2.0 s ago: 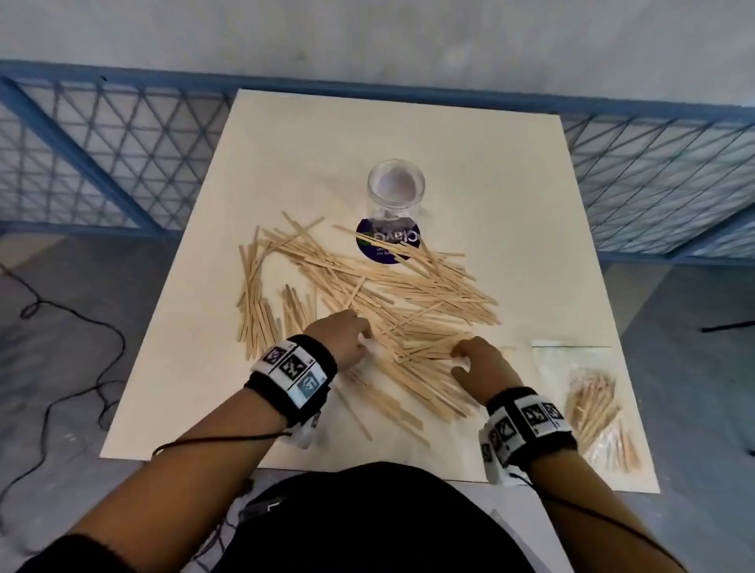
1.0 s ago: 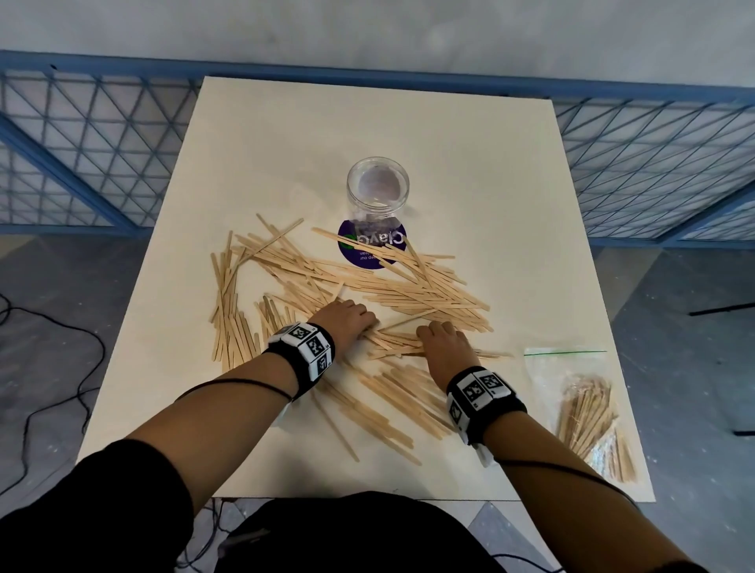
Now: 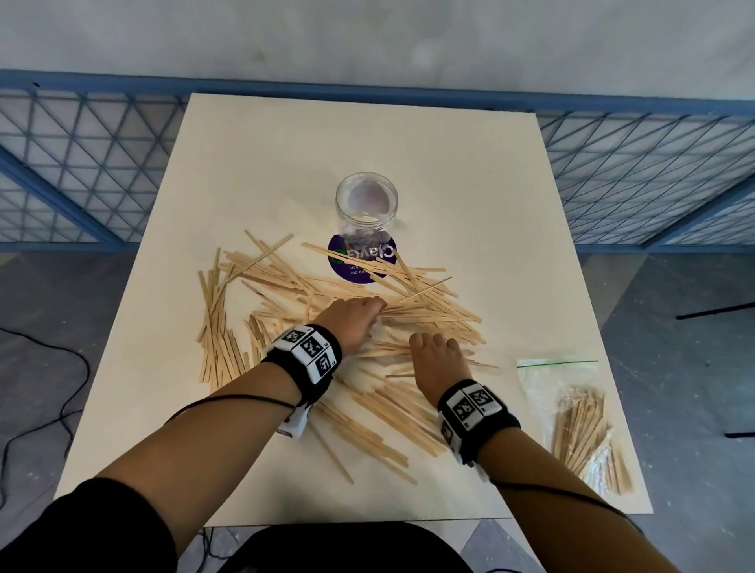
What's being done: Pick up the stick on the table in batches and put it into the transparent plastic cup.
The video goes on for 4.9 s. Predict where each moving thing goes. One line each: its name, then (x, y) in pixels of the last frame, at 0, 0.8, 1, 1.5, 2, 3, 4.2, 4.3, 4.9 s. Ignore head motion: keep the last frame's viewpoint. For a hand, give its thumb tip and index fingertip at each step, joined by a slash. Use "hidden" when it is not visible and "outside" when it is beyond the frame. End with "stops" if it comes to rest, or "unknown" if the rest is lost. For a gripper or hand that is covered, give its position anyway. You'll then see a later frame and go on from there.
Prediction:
bunch of wooden sticks: (375, 305) (315, 195) (309, 135) (362, 113) hidden hidden hidden hidden hidden
bunch of wooden sticks: (413, 347) (421, 292) (426, 180) (406, 73) (389, 136) (374, 197) hidden hidden hidden
bunch of wooden sticks: hidden hidden hidden hidden hidden hidden (381, 305) (380, 302) (374, 290)
left hand: (375, 322)/(383, 304) (315, 199)/(330, 212) (313, 143)/(326, 148) (368, 128)/(380, 128) (370, 173)/(366, 152) (364, 177)/(371, 165) (371, 314)/(377, 306) (369, 312)/(375, 301) (363, 290)/(367, 293)
right hand: (426, 355)/(415, 339) (437, 315)/(428, 314) (423, 210)/(414, 213) (394, 102)/(385, 88) (384, 153)/(374, 147) (377, 188)/(371, 189) (445, 324)/(437, 309) (448, 322)/(436, 311) (459, 319)/(444, 310)

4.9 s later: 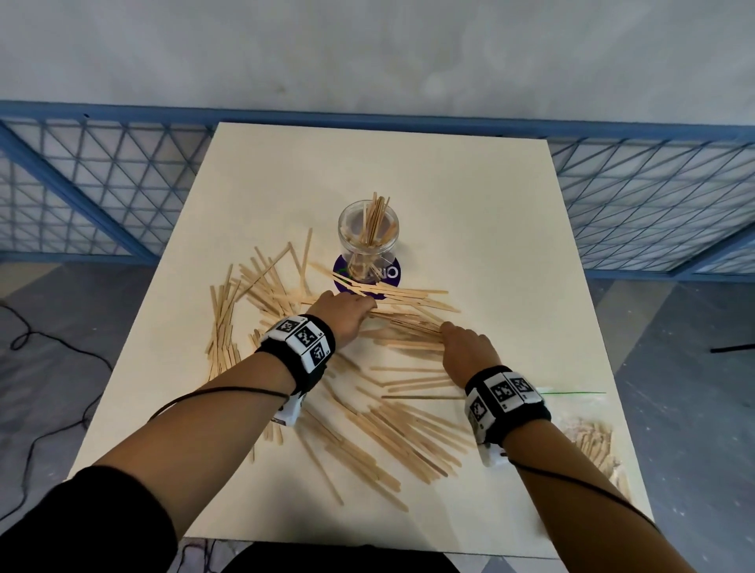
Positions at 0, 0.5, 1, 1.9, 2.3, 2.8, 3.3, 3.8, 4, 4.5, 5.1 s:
bunch of wooden sticks: (373, 310) (383, 268) (350, 207) (364, 193) (357, 182) (369, 220) hidden hidden hidden hidden hidden
bunch of wooden sticks: (431, 330) (440, 317) (433, 257) (381, 185) (370, 216) hidden hidden hidden hidden hidden hidden
left hand: (362, 310)/(367, 313) (366, 284)/(376, 285) (350, 229)/(365, 225) (367, 208)/(370, 188) (360, 159)/(369, 161) (384, 220)/(385, 210) (359, 230)/(356, 226) (368, 200)/(362, 198) (374, 203)/(366, 214) (367, 199)/(367, 197) (365, 192)/(360, 191)
right hand: (458, 342)/(444, 333) (462, 340)/(453, 337) (437, 280)/(431, 286) (378, 204)/(371, 205) (360, 215)/(357, 201) (385, 228)/(387, 203) (361, 238)/(367, 192) (379, 209)/(371, 198) (379, 213)/(374, 196) (364, 213)/(361, 209) (391, 202)/(393, 186)

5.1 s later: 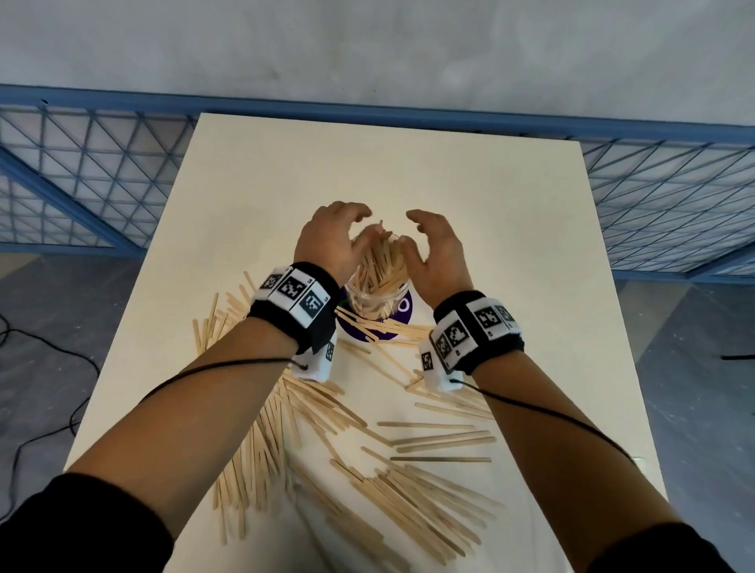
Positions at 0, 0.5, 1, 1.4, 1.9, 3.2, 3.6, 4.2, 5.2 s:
few wooden sticks: hidden hidden hidden hidden (292, 296) (309, 300) (353, 264) (360, 202) (371, 268)
bunch of wooden sticks: (387, 330) (410, 342) (416, 348) (417, 347) (433, 353) (439, 376) (433, 336) (437, 151) (383, 261)
left hand: (375, 224)/(369, 219) (353, 340)/(359, 321) (353, 344)/(356, 334) (356, 340)/(359, 335) (332, 322)/(319, 313) (317, 312)/(328, 321) (335, 267)/(363, 291) (363, 206)/(381, 211) (375, 233)/(379, 229)
right hand: (407, 237)/(409, 214) (431, 356)/(423, 328) (437, 355)/(428, 341) (434, 355)/(430, 338) (441, 362)/(441, 352) (461, 385)/(449, 370) (440, 343)/(437, 349) (413, 175)/(406, 176) (371, 262)/(394, 221)

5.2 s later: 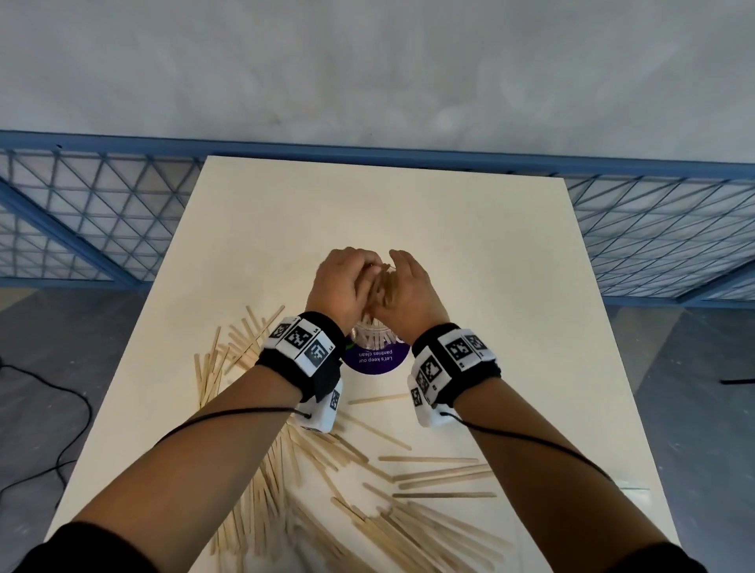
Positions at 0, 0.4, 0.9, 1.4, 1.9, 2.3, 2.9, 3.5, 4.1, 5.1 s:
bunch of wooden sticks: hidden hidden (389, 403) (389, 403) (404, 412) (378, 438) (379, 431) (351, 464) (348, 466) (335, 492)
bunch of wooden sticks: hidden hidden hidden (438, 390) (449, 394) (455, 406) (454, 417) (433, 451) (430, 446) (434, 487)
left hand: (374, 268)/(378, 264) (356, 284)/(357, 264) (360, 274)/(370, 263) (376, 383)/(379, 374) (382, 386)/(384, 377) (362, 423)/(368, 404) (354, 403)/(368, 391) (350, 442)/(352, 428) (343, 431)/(346, 420) (322, 475)/(328, 441)
right hand: (370, 295)/(391, 256) (387, 272)/(384, 259) (378, 266)/(377, 264) (445, 367)/(443, 350) (474, 401)/(466, 393) (462, 421)/(462, 405) (476, 429)/(462, 414) (443, 460)/(439, 442) (457, 456)/(443, 441) (425, 533)/(440, 496)

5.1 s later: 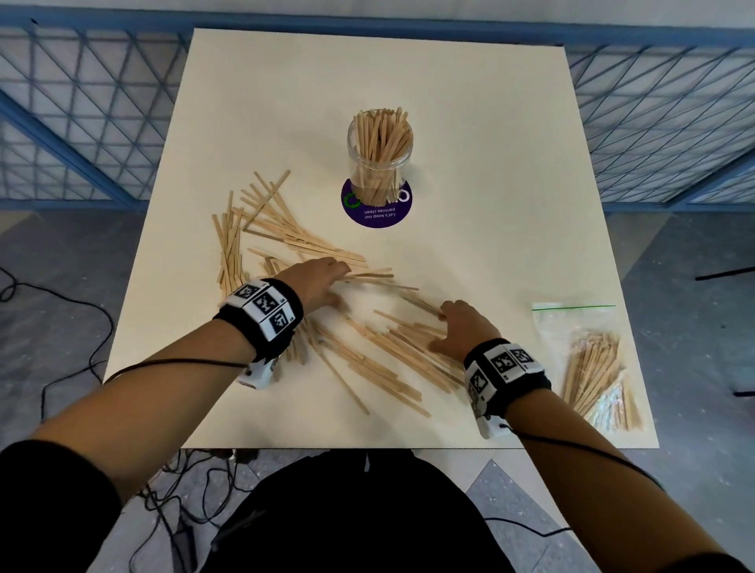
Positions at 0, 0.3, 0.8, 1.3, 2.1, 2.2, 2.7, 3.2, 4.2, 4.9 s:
bunch of wooden sticks: (354, 279) (346, 294) (369, 293) (371, 282) (385, 137) (380, 93) (352, 3) (381, 129) hidden hidden
bunch of wooden sticks: (434, 311) (429, 311) (428, 305) (424, 290) (452, 148) (449, 98) (426, 35) (391, 114) hidden hidden
left hand: (339, 301)/(342, 279) (326, 302)/(341, 288) (353, 293)/(359, 278) (349, 280)/(369, 271) (375, 155)/(389, 173) (367, 99)/(385, 121) (353, 21)/(372, 18) (378, 113)/(388, 106) (382, 129)/(373, 135) (371, 131)/(373, 107)
right hand: (427, 344)/(439, 321) (442, 320)/(436, 309) (449, 307)/(439, 298) (447, 295)/(440, 287) (452, 168)/(448, 181) (445, 117)/(434, 128) (414, 58)/(406, 40) (390, 107)/(386, 91) (397, 123)/(399, 109) (394, 140)/(397, 108)

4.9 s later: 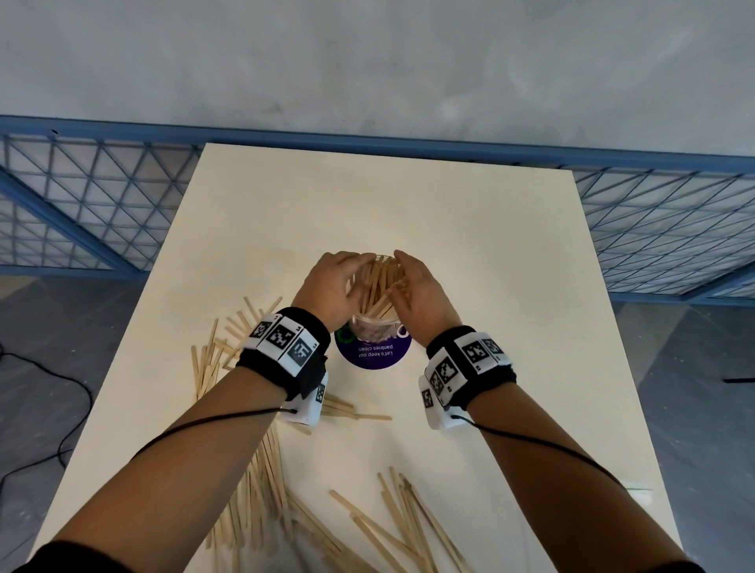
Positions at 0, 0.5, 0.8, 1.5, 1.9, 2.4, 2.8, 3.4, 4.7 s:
bunch of wooden sticks: (206, 372) (205, 378) (205, 382) (244, 426) (252, 415) (254, 419) (253, 412) (333, 257) (392, 227)
bunch of wooden sticks: (336, 406) (336, 406) (297, 401) (328, 402) (334, 411) (345, 432) (352, 433) (422, 282) (394, 286)
left hand: (367, 281)/(372, 253) (260, 335)/(233, 316) (245, 406)/(202, 399) (268, 461)/(238, 440) (269, 425)/(258, 418) (263, 426)/(255, 417) (258, 413)/(258, 404) (339, 242)/(353, 261) (387, 244)/(402, 245)
right hand: (393, 288)/(397, 252) (359, 332)/(360, 325) (319, 421)/(315, 382) (361, 393)/(351, 379) (361, 397)/(358, 384) (369, 415)/(365, 403) (378, 415)/(372, 405) (411, 255)/(397, 257) (395, 220)/(371, 229)

